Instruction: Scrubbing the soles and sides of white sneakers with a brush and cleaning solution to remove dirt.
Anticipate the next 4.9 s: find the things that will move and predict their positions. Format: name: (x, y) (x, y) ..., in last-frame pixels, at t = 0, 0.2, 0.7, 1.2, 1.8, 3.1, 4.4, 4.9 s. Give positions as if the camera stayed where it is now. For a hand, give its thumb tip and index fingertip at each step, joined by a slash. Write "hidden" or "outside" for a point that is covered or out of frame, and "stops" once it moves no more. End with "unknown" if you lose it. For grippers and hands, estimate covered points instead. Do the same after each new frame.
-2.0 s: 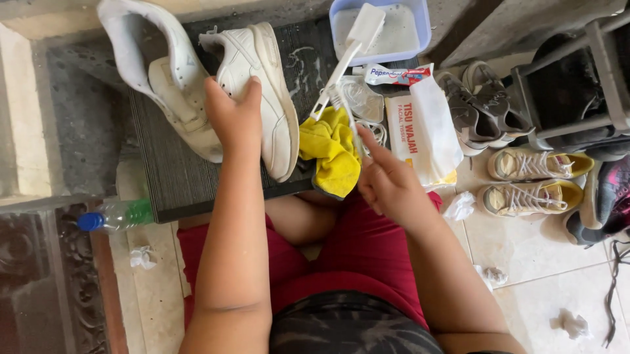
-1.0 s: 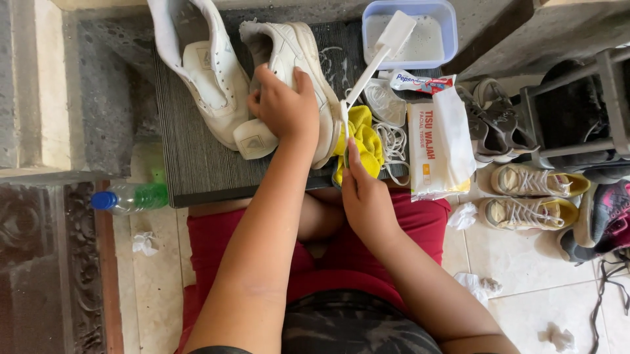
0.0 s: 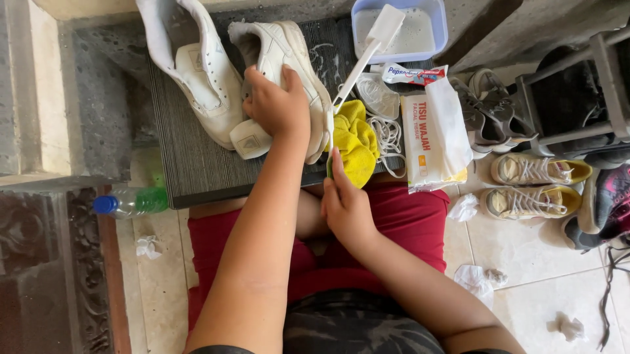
white and green toothbrush: (331, 146) (327, 144) (328, 129) (332, 137) (329, 151) (330, 125) (316, 109) (303, 84)
left hand: (282, 68)/(261, 71) (277, 70)/(257, 73) (281, 69)/(260, 71) (283, 68)/(261, 71) (282, 69)/(260, 72) (282, 68)/(259, 72) (274, 73)/(248, 80) (271, 76)/(249, 83)
right hand: (328, 184)/(333, 150) (326, 182)/(332, 146) (326, 161)/(332, 131) (333, 171)/(337, 141) (327, 193)/(335, 157) (333, 159)/(333, 125) (327, 131)/(325, 116) (308, 98)/(306, 77)

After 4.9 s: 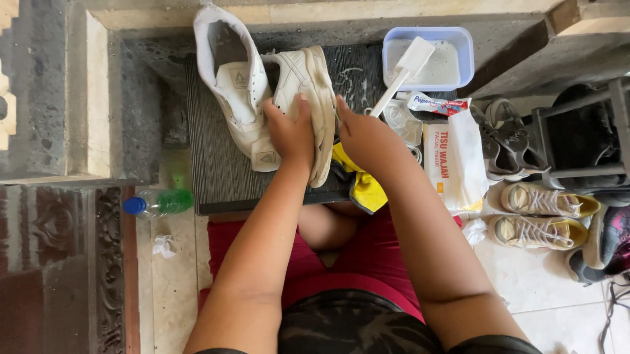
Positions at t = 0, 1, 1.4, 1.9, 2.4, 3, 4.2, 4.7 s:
white sneaker: (307, 110) (304, 112) (304, 111) (303, 111) (303, 112) (302, 111) (311, 113) (322, 102)
white and green toothbrush: (337, 110) (320, 89) (323, 111) (317, 95) (321, 84) (320, 78) (337, 81) (357, 75)
left hand: (304, 97)/(281, 100) (301, 98)/(281, 79) (302, 95)/(283, 76) (300, 98)/(282, 80) (300, 98)/(282, 79) (300, 99)/(281, 79) (298, 41)/(277, 74) (324, 39)/(305, 50)
right hand: (341, 125)/(339, 103) (330, 108)/(326, 91) (336, 138)/(331, 117) (328, 114)/(324, 94) (330, 106)/(327, 87) (327, 98)/(325, 73) (349, 99)/(340, 76) (367, 104)/(361, 72)

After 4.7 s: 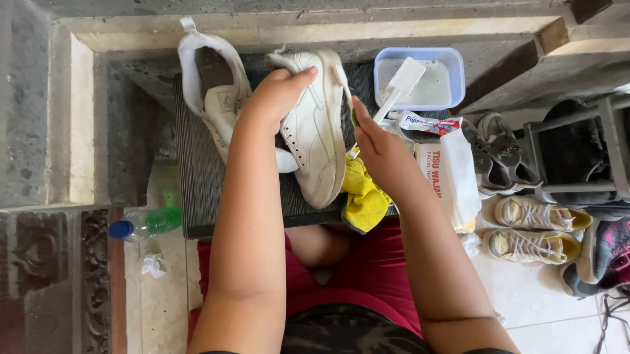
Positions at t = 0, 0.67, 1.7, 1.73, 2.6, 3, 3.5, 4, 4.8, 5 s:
white sneaker: (315, 128) (318, 103) (307, 107) (306, 107) (305, 105) (318, 90) (340, 81) (337, 85) (300, 94) (309, 93)
white and green toothbrush: (349, 102) (365, 119) (372, 134) (373, 136) (350, 138) (344, 132) (342, 130) (326, 133) (344, 151) (359, 148)
left hand: (316, 67)/(298, 74) (323, 84)/(317, 84) (297, 70)/(272, 59) (290, 66)/(259, 58) (295, 6)/(305, 28) (302, 1)/(297, 33) (295, 86)/(296, 72) (315, 145)/(295, 117) (331, 152)/(336, 133) (339, 151)/(348, 131)
right hand: (360, 133)/(354, 99) (367, 165)/(374, 122) (378, 181)/(380, 137) (378, 182)/(380, 138) (356, 176)/(358, 140) (354, 167)/(352, 133) (349, 162)/(350, 132) (333, 158)/(330, 131) (352, 178)/(349, 149) (368, 181)/(366, 152)

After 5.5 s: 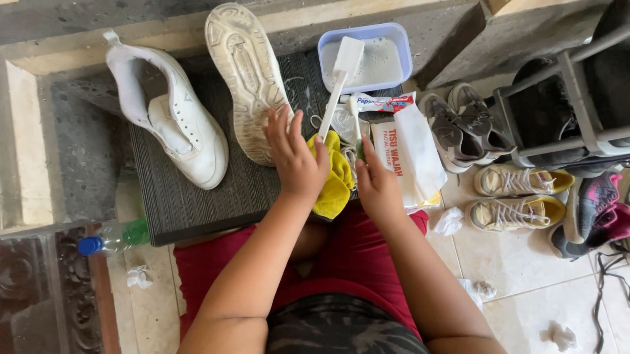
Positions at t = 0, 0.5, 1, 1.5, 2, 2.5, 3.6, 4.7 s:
white sneaker: (248, 85) (273, 82) (257, 83) stops
white and green toothbrush: (358, 134) (366, 143) (363, 141) (363, 148) (367, 144) (374, 147) (358, 133) (350, 136)
left hand: (315, 136)/(300, 111) (335, 136)/(313, 110) (356, 140)/(301, 106) (351, 135)/(304, 107) (350, 135)/(305, 107) (349, 135)/(307, 107) (348, 138)/(309, 106) (341, 133)/(305, 106)
right hand: (359, 164)/(362, 139) (371, 164)/(373, 146) (368, 160)/(371, 150) (370, 166)/(370, 159) (375, 162)/(376, 156) (381, 162)/(382, 156) (365, 151)/(367, 140) (364, 151)/(360, 144)

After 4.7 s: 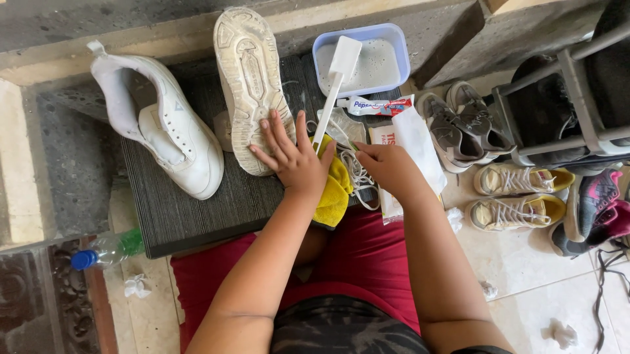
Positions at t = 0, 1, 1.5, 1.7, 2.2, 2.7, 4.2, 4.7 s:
white sneaker: (252, 90) (252, 91) (252, 91) (251, 90) (252, 90) (235, 95) (254, 89) (257, 85)
white and green toothbrush: (348, 143) (352, 149) (360, 146) (355, 145) (348, 150) (349, 124) (265, 75) (268, 67)
left hand: (339, 141)/(300, 113) (344, 145)/(299, 112) (344, 145)/(298, 113) (343, 145)/(299, 112) (344, 146)/(299, 112) (286, 142)/(250, 130) (290, 147)/(225, 124) (293, 148)/(225, 124)
right hand: (363, 158)/(358, 150) (361, 158)/(361, 151) (366, 153)/(366, 149) (361, 154)/(360, 148) (357, 155)/(354, 149) (359, 156)/(359, 135) (279, 110)/(268, 84) (281, 105)/(272, 76)

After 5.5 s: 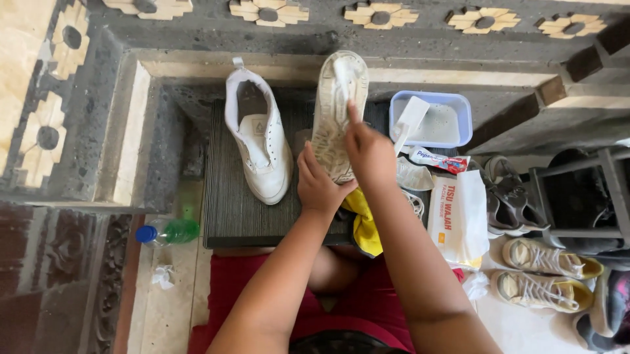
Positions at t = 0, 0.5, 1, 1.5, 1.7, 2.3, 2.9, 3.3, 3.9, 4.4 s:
white and green toothbrush: (348, 96) (348, 81) (351, 85) (359, 101) (373, 101) (374, 111) (346, 114) (342, 126) (340, 145) (334, 157)
left hand: (354, 179)/(306, 143) (353, 176)/(305, 143) (354, 177)/(309, 143) (357, 175)/(308, 141) (357, 176)/(309, 141) (355, 176)/(310, 142) (344, 186)/(305, 140) (343, 184)/(309, 140) (345, 179)/(313, 140) (345, 176)/(315, 138)
right hand: (345, 132)/(345, 111) (355, 116)/(352, 91) (357, 120)/(356, 92) (355, 134)/(359, 109) (367, 133)/(373, 108) (367, 142)/(374, 117) (340, 152)/(346, 127) (340, 159)/(344, 131) (334, 177)/(343, 151) (333, 191)/(338, 162)

